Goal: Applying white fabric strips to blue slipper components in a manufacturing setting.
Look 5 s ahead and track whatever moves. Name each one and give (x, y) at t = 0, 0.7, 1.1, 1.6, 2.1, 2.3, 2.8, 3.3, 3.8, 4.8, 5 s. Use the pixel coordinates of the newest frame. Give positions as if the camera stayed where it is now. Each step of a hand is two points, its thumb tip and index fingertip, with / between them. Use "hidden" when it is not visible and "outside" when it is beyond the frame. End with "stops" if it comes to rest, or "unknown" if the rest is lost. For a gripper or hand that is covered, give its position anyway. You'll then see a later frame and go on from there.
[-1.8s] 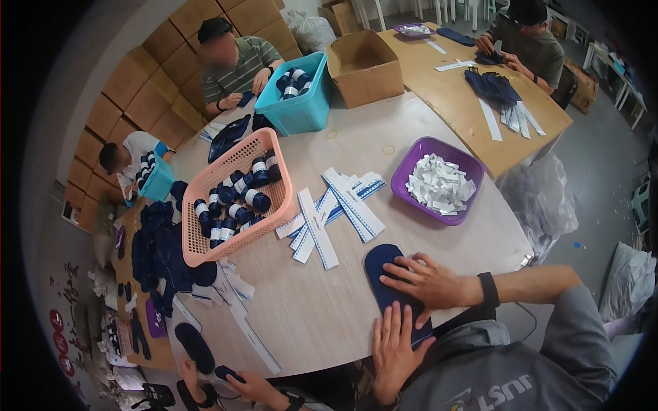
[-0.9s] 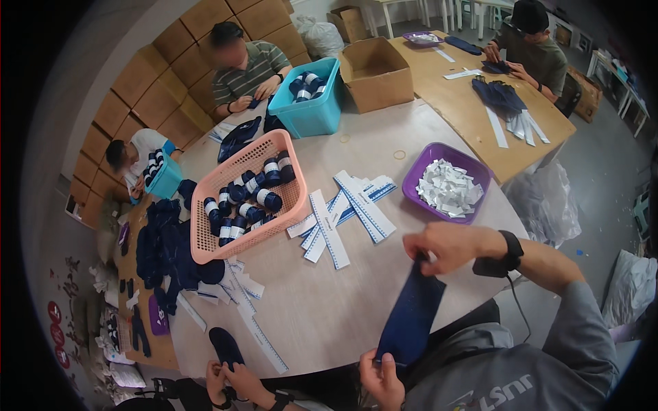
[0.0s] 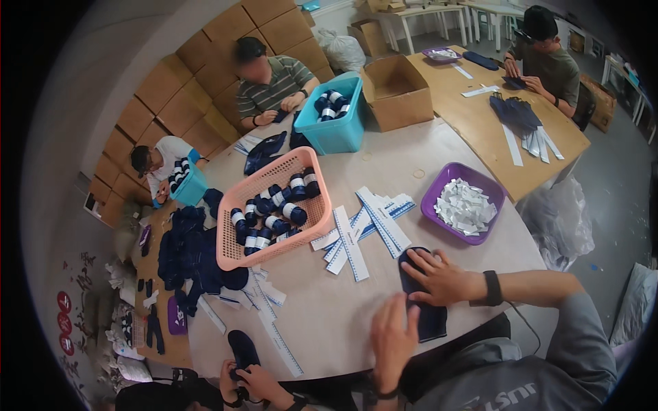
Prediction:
navy blue sock: (228, 276) (228, 276) (228, 276) (226, 281) (217, 295) (275, 342) (464, 297) (446, 301) (440, 296) stops
left hand: (421, 313)/(406, 296) (287, 272)/(277, 272) (253, 284)/(250, 286) (237, 283)/(230, 284) (193, 297)/(194, 299) (222, 334)/(219, 332) (448, 279)/(441, 264) (430, 323)/(408, 293) (437, 327)/(427, 331) (451, 336)/(451, 320) (453, 336)/(455, 327)
right hand: (412, 298)/(406, 263) (517, 285)/(511, 269) unknown

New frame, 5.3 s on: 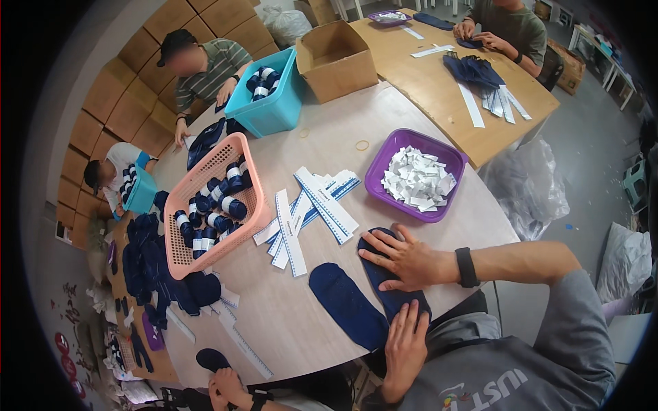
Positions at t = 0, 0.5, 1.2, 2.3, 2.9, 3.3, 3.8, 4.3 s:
navy blue sock: (347, 304) (347, 304) (354, 311) (392, 280) (393, 281) (397, 293) (396, 293) (397, 286)
navy blue sock: (394, 277) (393, 281) (393, 289) (392, 279) (394, 280) (399, 292) (399, 291) (400, 284)
left hand: (421, 326)/(424, 314) (418, 335)/(403, 322) (381, 350)/(381, 343) (409, 328)/(413, 317) (411, 333)/(415, 320) (418, 341)/(425, 327) (386, 291)/(379, 277) (378, 273)/(366, 261)
right hand: (379, 288)/(362, 252) (382, 307)/(361, 263) (374, 291)/(400, 292) (381, 236)/(388, 231) (376, 237)/(383, 229) (379, 254)/(383, 245) (440, 252)/(442, 245) (460, 260)/(461, 254)

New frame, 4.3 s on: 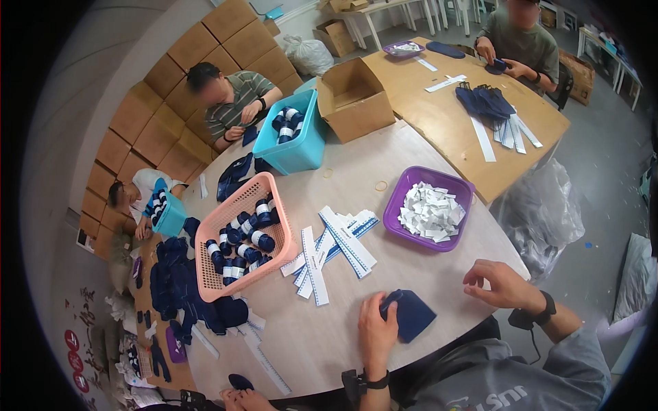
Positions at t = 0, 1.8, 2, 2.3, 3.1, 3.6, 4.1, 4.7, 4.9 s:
navy blue sock: (409, 315) (405, 335) stops
navy blue sock: (411, 313) (404, 333) stops
pair of navy blue socks: (226, 313) (226, 313) (226, 313) (230, 315) (212, 316) (288, 341) (295, 331) stops
left hand: (394, 303)/(383, 292) (303, 319)/(292, 313) (270, 311)/(260, 311) (266, 309)/(256, 310) (230, 325)/(221, 322) (232, 348)/(230, 342) (386, 348)/(373, 331) (416, 336)/(399, 310) (334, 309)/(315, 296)
right hand: (467, 292)/(470, 285) (447, 319)/(448, 314) (289, 300)/(281, 295) (262, 304)/(254, 313) (474, 290)/(479, 290) (469, 291)/(473, 287) stops

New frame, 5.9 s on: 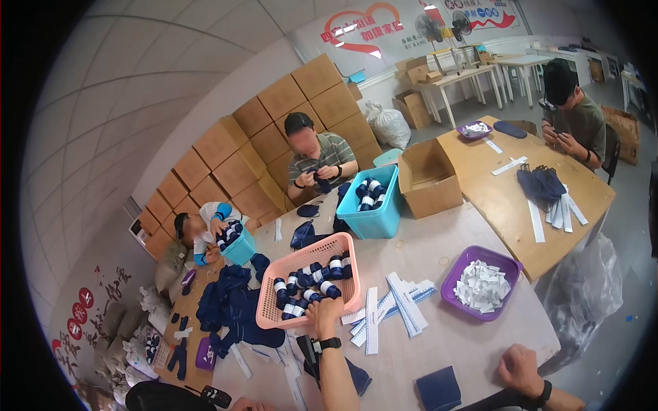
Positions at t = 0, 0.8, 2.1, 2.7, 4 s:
left hand: (336, 301)/(328, 307) (328, 295)/(321, 300) (362, 370)/(351, 359) (322, 350)/(308, 340) (300, 322)/(290, 316)

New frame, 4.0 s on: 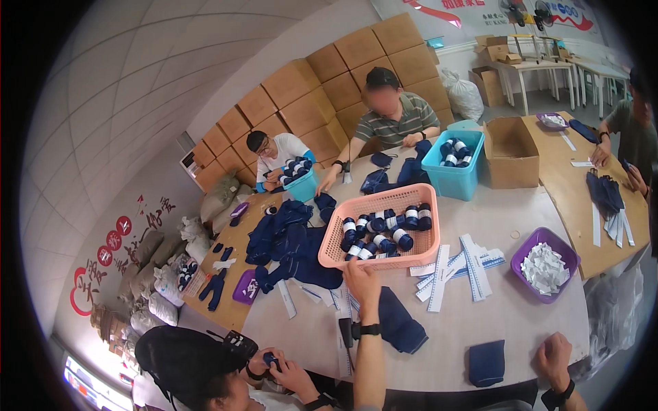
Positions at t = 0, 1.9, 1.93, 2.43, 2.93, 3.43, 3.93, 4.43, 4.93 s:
navy eye mask with strap: hidden (285, 248) (283, 247) (326, 196) (514, 338) (518, 375) (505, 364) (503, 383) (490, 378)
left hand: (365, 265)/(355, 257) (308, 254)/(294, 255) (305, 252)/(291, 253) (326, 210)/(316, 208) (505, 371)/(516, 362) (464, 407)/(462, 401) (488, 391)/(477, 369) (485, 367)/(478, 351) (497, 367)/(484, 348)

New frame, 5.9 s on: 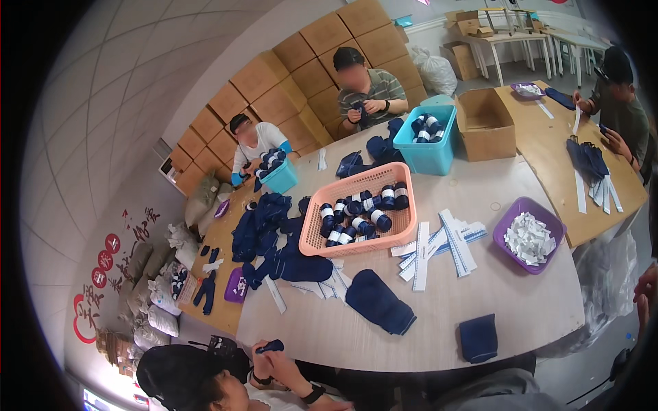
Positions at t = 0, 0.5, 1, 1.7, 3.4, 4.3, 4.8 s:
pair of navy blue socks: (379, 302) (379, 302) (373, 301) (393, 303) (591, 198) stops
navy eye mask with strap: (442, 371) (428, 380) (417, 351) (417, 335) stops
left hand: outside/(346, 403) (437, 364)/(436, 353) (406, 321)/(397, 308) (392, 314)/(375, 305) (294, 366)/(281, 356) (257, 354)/(246, 345) (316, 268)/(308, 269)

